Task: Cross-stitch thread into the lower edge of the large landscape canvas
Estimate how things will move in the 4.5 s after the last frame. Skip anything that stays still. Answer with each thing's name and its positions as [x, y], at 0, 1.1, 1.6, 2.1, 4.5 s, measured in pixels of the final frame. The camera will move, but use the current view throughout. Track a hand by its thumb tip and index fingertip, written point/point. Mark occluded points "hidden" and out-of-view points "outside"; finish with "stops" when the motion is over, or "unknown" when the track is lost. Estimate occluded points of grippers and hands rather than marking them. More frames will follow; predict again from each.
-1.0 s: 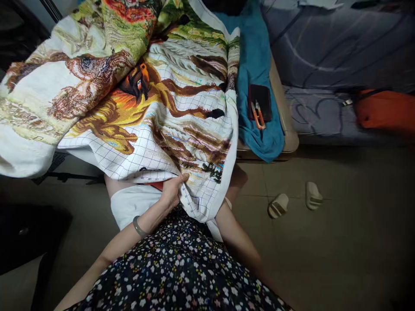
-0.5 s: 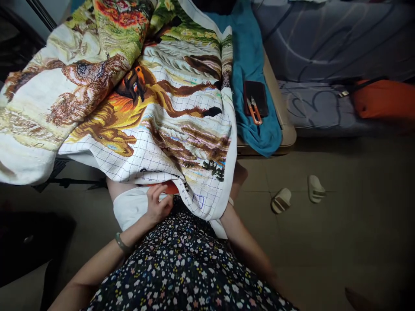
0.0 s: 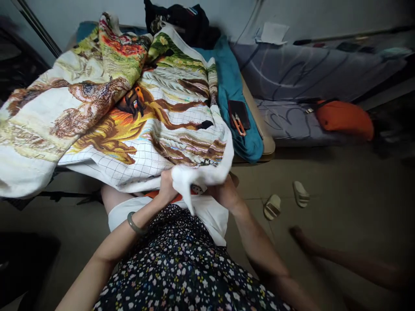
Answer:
large cross-stitch landscape canvas: [133, 117] [113, 113] [114, 113] [114, 114] [118, 113]
left hand: [189, 173]/[186, 173] [175, 162]/[171, 161] [175, 162]/[173, 163] [174, 162]/[173, 162] [155, 163]/[137, 155]
right hand: [205, 178]/[199, 182] [182, 168]/[180, 169] [181, 167]/[180, 169] [179, 166]/[179, 169] [186, 149]/[184, 153]

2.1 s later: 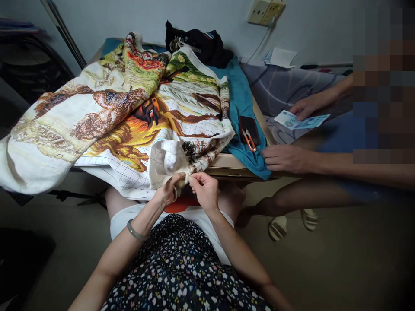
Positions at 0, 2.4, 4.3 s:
orange thread snips: [249, 140] hidden [260, 147]
left hand: [186, 172]/[184, 172] [170, 172]/[155, 163] [185, 159]/[182, 164]
right hand: [190, 177]/[189, 179] [197, 160]/[195, 163] [253, 143]/[249, 141]

